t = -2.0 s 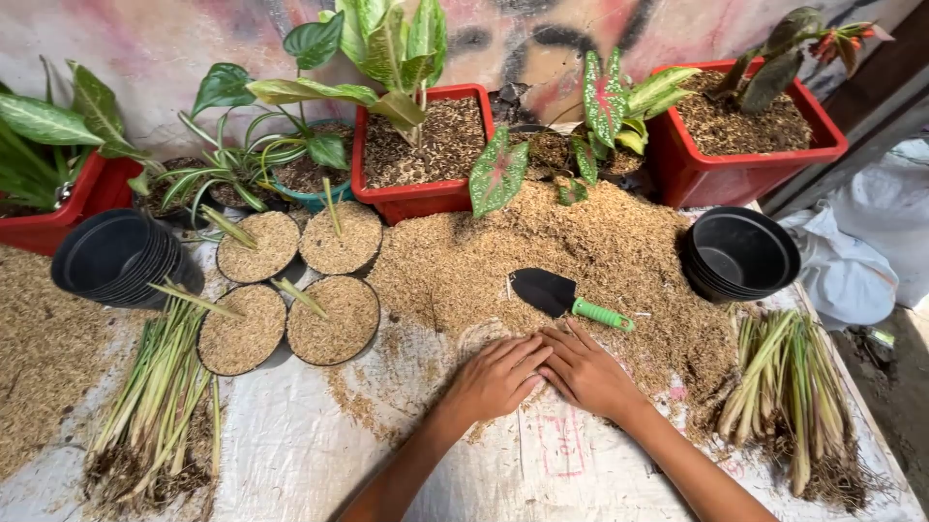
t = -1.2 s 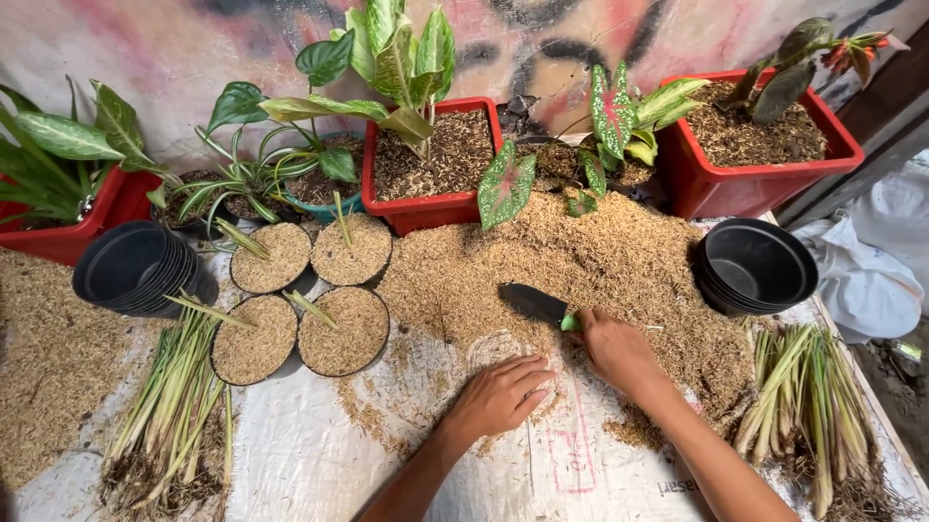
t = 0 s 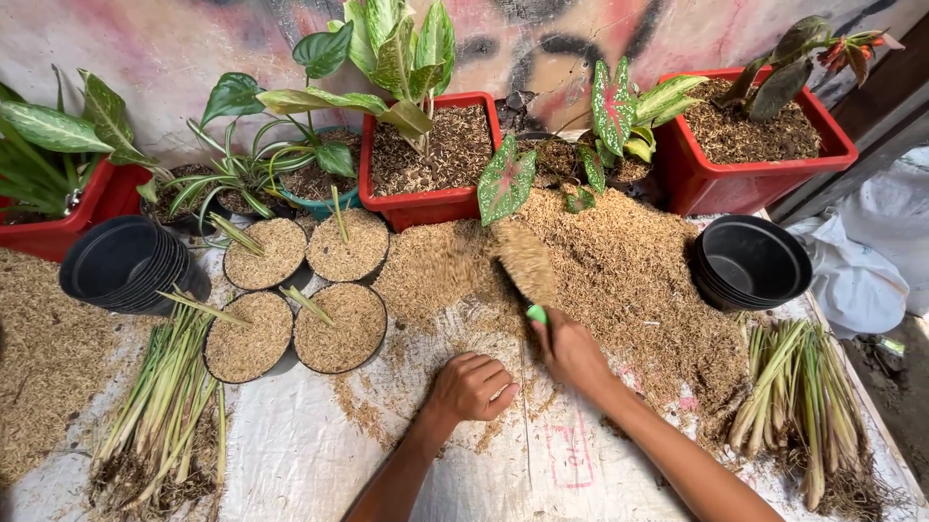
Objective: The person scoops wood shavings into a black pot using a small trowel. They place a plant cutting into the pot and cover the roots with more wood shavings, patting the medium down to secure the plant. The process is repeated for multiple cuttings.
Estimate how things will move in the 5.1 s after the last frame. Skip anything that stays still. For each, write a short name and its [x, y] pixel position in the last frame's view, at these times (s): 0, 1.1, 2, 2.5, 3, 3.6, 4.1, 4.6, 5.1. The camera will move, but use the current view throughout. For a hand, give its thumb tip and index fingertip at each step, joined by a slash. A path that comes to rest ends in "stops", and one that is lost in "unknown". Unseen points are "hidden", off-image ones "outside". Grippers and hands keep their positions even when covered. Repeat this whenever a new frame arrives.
black trowel with green handle: [533, 293] [557, 297] [458, 306] [483, 304] [584, 286] [570, 345] [579, 290] [622, 305] [612, 288]
left hand: [517, 380]/[505, 386] [502, 382]/[504, 379] [458, 385]/[477, 364] [466, 375]/[483, 361] [466, 360]/[483, 354] [468, 348]/[486, 348] [471, 350]/[488, 349] [474, 351]/[487, 348] [477, 346]/[491, 344]
right hand: [535, 320]/[535, 325] [555, 327]/[563, 313] [476, 337]/[472, 312] [501, 333]/[501, 304] [606, 312]/[595, 299] [586, 364]/[582, 341] [599, 311]/[589, 305] [642, 322]/[632, 310] [611, 278]/[616, 245]

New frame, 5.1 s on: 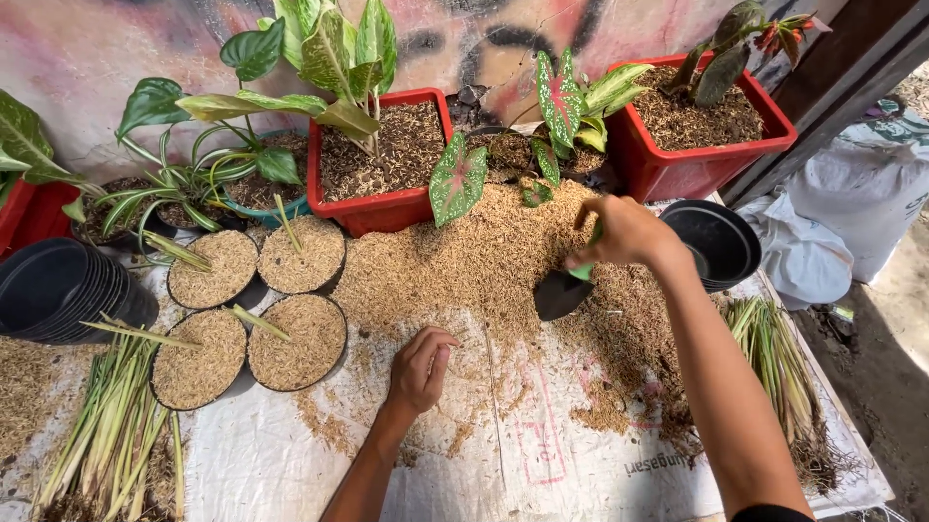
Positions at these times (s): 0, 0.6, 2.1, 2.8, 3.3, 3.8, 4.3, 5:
black trowel with green handle: [572, 280] [544, 270] [544, 270] [544, 270] [545, 273] [559, 272] [595, 353] [555, 324]
small black plastic pot: [714, 242] [714, 242] [514, 328] [454, 381] stops
left hand: [443, 347]/[457, 344] [448, 347]/[464, 343] [401, 334]/[438, 311] [417, 342]/[448, 319] [430, 347]/[452, 325] [427, 344]/[451, 328] stops
right hand: [570, 269]/[574, 236] [550, 237]/[569, 207] [558, 386]/[548, 380] [499, 407]/[493, 414] [552, 251]/[540, 255] [590, 244]/[575, 244] [629, 372]/[627, 358] [567, 336]/[579, 334]

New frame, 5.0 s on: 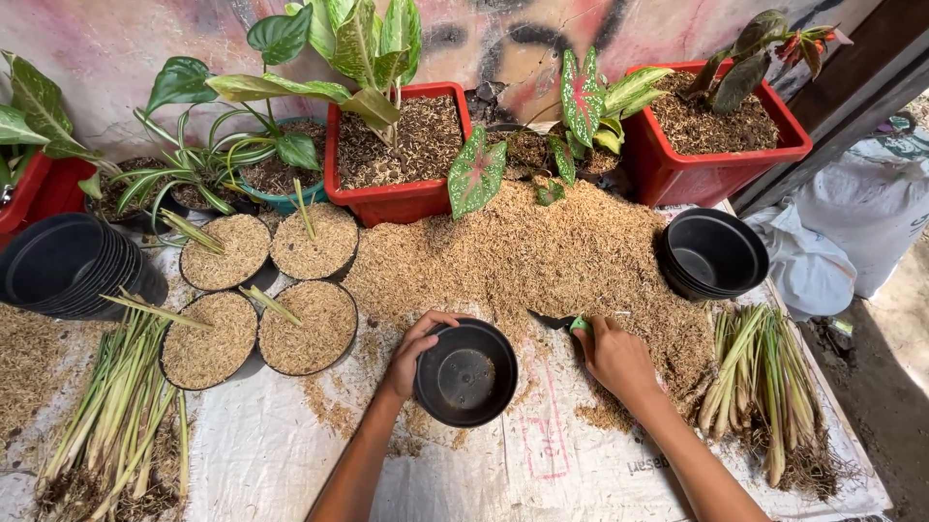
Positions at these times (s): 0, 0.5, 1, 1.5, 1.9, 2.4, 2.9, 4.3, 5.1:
black trowel with green handle: [565, 322] [584, 321] [541, 345] [503, 342] [481, 329] [492, 350] [472, 352] [474, 348] [495, 358]
right hand: [576, 334]/[587, 334] [596, 331]/[604, 326] [559, 347]/[567, 345] [522, 351]/[516, 335] [502, 335]/[502, 318] [498, 345]/[496, 335] [480, 350]/[477, 339] [478, 351]/[478, 341] [492, 351]/[495, 341]

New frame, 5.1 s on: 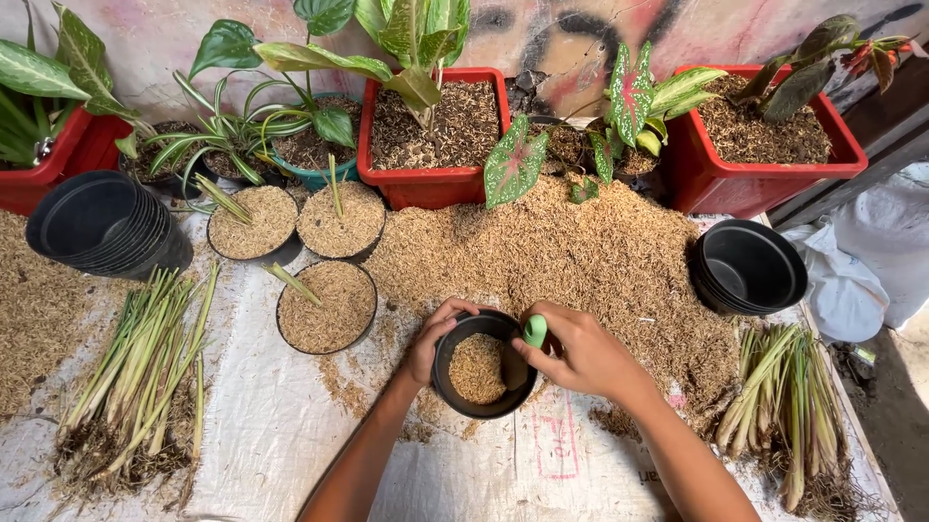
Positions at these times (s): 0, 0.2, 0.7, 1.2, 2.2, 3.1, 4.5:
black trowel with green handle: [520, 357] [519, 347] [508, 361] [572, 277] [566, 312] stops
right hand: [519, 350]/[521, 340] [520, 344]/[524, 336] [514, 359]/[513, 350] [607, 281]/[613, 271] [535, 353]/[526, 312] [731, 414]/[750, 408] [745, 427]/[752, 423]

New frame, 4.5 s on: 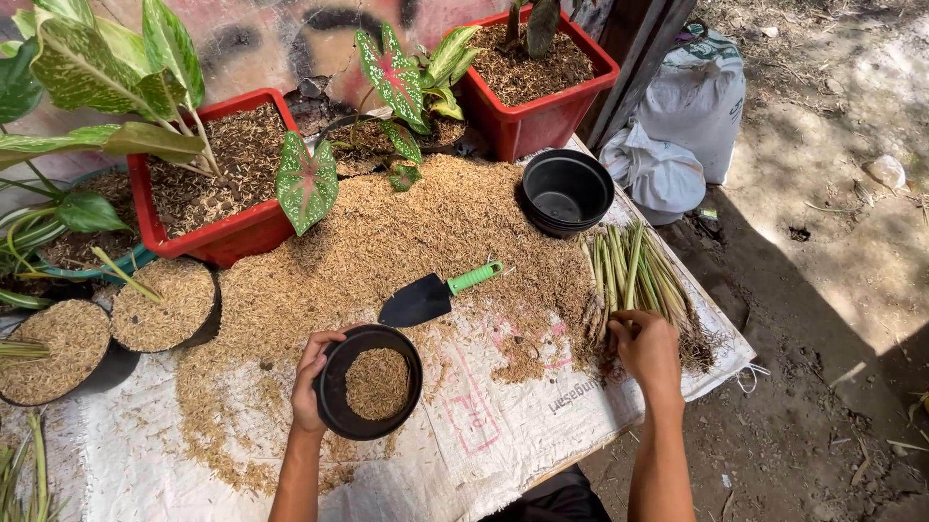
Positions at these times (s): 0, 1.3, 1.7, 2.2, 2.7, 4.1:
lemongrass cutting: hidden hidden hidden [531, 281] [351, 350] [352, 376]
left hand: [324, 356]/[343, 339] [324, 356]/[343, 337] [324, 355]/[346, 336] [321, 357]/[341, 344] [324, 353]/[345, 331] [358, 378]/[347, 380]
right hand: [611, 326]/[616, 320] [609, 337]/[618, 339] [612, 338]/[623, 349] [496, 339]/[497, 323] [354, 370]/[352, 364] [482, 293]/[474, 277]

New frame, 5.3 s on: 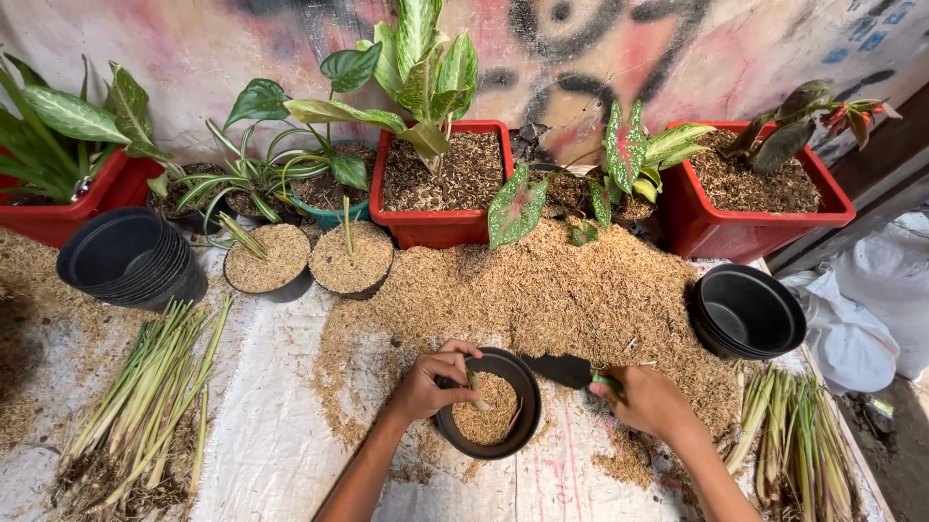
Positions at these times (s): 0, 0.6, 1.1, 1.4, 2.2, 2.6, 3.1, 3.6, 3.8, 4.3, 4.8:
black trowel with green handle: [581, 374] [567, 349] [579, 347] [577, 364] [548, 372] [526, 366] [527, 398] [516, 407] [529, 362] [531, 366] [548, 366]
right hand: [590, 384]/[614, 404] [569, 366]/[587, 363] [593, 365]/[606, 360] [595, 380]/[605, 372] [564, 378]/[580, 365] [546, 367]/[558, 358] [544, 398]/[563, 395] [542, 401]/[566, 405] [544, 364]/[558, 356] [550, 372]/[556, 366] [564, 381]/[571, 384]

